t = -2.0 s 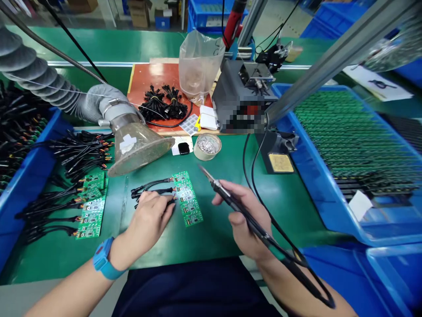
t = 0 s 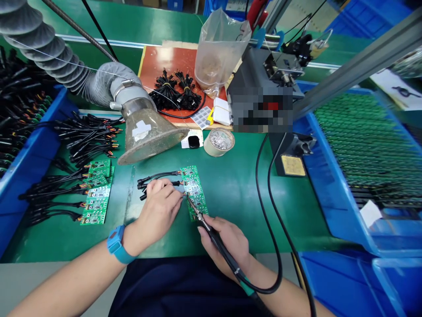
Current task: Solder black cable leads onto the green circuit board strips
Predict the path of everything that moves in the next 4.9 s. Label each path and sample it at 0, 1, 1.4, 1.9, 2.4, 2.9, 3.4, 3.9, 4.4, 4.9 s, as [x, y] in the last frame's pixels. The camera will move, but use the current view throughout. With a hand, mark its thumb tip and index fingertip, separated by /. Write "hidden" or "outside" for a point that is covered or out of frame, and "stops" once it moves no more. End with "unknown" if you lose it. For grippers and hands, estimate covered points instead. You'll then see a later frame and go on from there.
soldering iron: [218, 243] [221, 244] [218, 244] [226, 247] [225, 239] [222, 239] [235, 238] [235, 237] [246, 233] [234, 230]
right hand: [204, 228]/[202, 216] [204, 229]/[203, 217] [202, 231]/[202, 217] [209, 233]/[207, 223] [202, 223]/[204, 212] [199, 220]/[201, 213] [207, 218]/[210, 208] [208, 216]/[208, 209] [221, 213]/[218, 211] [208, 209]/[207, 207]

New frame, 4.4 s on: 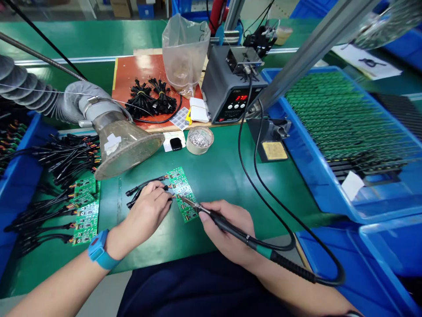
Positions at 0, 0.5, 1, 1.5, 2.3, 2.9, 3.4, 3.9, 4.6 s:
soldering iron: [228, 226] [218, 225] [212, 229] [218, 228] [220, 230] [215, 227] [208, 230] [218, 225] [219, 219]
right hand: [203, 211]/[200, 210] [192, 209]/[191, 207] [191, 214]/[187, 212] [195, 211]/[192, 210] [196, 212]/[193, 210] [191, 210]/[189, 208] [188, 215]/[186, 212] [194, 208]/[191, 206] [193, 205]/[192, 203]

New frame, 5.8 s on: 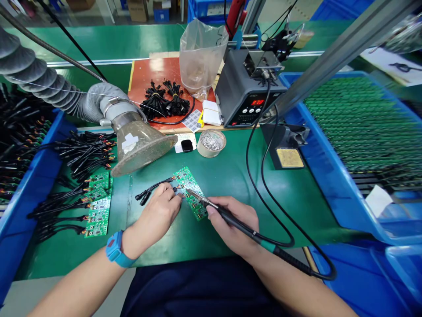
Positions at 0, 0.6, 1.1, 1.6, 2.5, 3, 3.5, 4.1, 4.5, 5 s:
soldering iron: [237, 224] [234, 215] hidden hidden [210, 198] [209, 198] [209, 197] [204, 203] [207, 199] [211, 195]
black cable lead: [161, 197] [161, 197] [147, 216] stops
black cable lead: hidden hidden [73, 157] [60, 213] [174, 228] [176, 224] [179, 229] [178, 223] [181, 220] [183, 219]
left hand: [182, 200]/[183, 203] [183, 198]/[182, 198] [95, 170]/[98, 165] [44, 177]/[42, 161] [196, 202]/[186, 199] [190, 201]/[185, 202] [192, 199]/[182, 202] [188, 202]/[182, 207] [184, 201]/[186, 194] [187, 201]/[190, 191]
right hand: [209, 206]/[207, 202] [214, 201]/[214, 191] unknown

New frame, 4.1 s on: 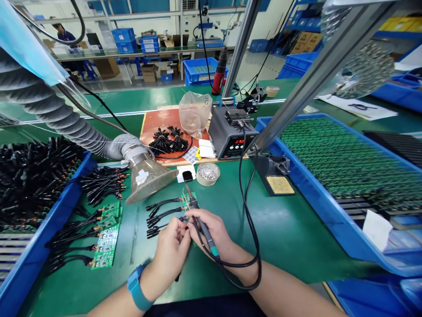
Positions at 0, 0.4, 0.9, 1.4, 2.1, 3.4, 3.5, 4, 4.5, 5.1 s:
soldering iron: [204, 229] [207, 226] [210, 222] [209, 222] [206, 229] [203, 233] [204, 233] [206, 226] [206, 228] [207, 231]
black cable lead: [181, 250] [184, 248] [186, 246] [182, 249] [179, 250] [183, 233] [184, 233] [180, 233] [176, 239] [174, 244]
left hand: [191, 229]/[185, 235] [187, 228]/[188, 222] [189, 228]/[192, 218] [193, 226]/[186, 224] [189, 221]/[185, 227] [190, 225]/[184, 231] [191, 224]/[184, 231] [187, 220]/[183, 228] [187, 218]/[186, 226] [186, 219]/[183, 224]

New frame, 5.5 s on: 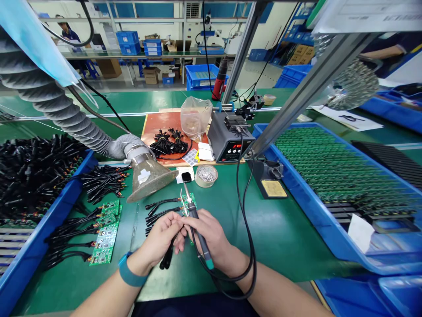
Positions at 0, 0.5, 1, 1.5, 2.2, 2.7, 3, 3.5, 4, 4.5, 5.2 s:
soldering iron: [200, 232] [201, 234] [202, 231] [202, 230] [203, 227] [233, 237] [243, 275] [226, 272] [223, 273] [220, 274] [224, 279]
black cable lead: [172, 243] [171, 247] [171, 243] [170, 243] [174, 243] [168, 224] [168, 230] stops
left hand: [186, 219]/[183, 227] [187, 221]/[184, 228] [186, 219]/[182, 226] [184, 217]/[183, 221] [192, 226]/[184, 231] [182, 227]/[182, 227] [185, 233]/[185, 234] [186, 233]/[184, 238] stops
right hand: [190, 227]/[179, 220] [189, 226]/[181, 218] [193, 227]/[183, 218] [192, 222]/[183, 216] [189, 222]/[184, 215] [220, 230]/[215, 207] [220, 257]/[217, 247] [208, 255]/[205, 247] [203, 256]/[201, 244] [203, 259]/[199, 244] [204, 258]/[203, 248]

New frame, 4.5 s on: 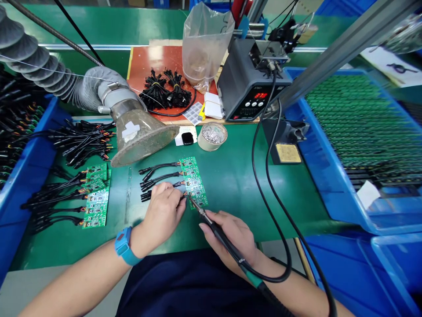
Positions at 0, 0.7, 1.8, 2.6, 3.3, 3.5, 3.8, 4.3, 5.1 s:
soldering iron: [226, 241] [229, 246] [230, 233] [231, 232] [228, 234] [228, 234] [228, 236] [226, 239] [250, 236]
right hand: [204, 225]/[202, 213] [206, 224]/[205, 216] [206, 218]/[205, 210] [206, 215]/[205, 208] [204, 216]/[203, 209] [205, 217]/[203, 210] [205, 217]/[203, 211] [204, 218]/[202, 212] [218, 213]/[219, 207]

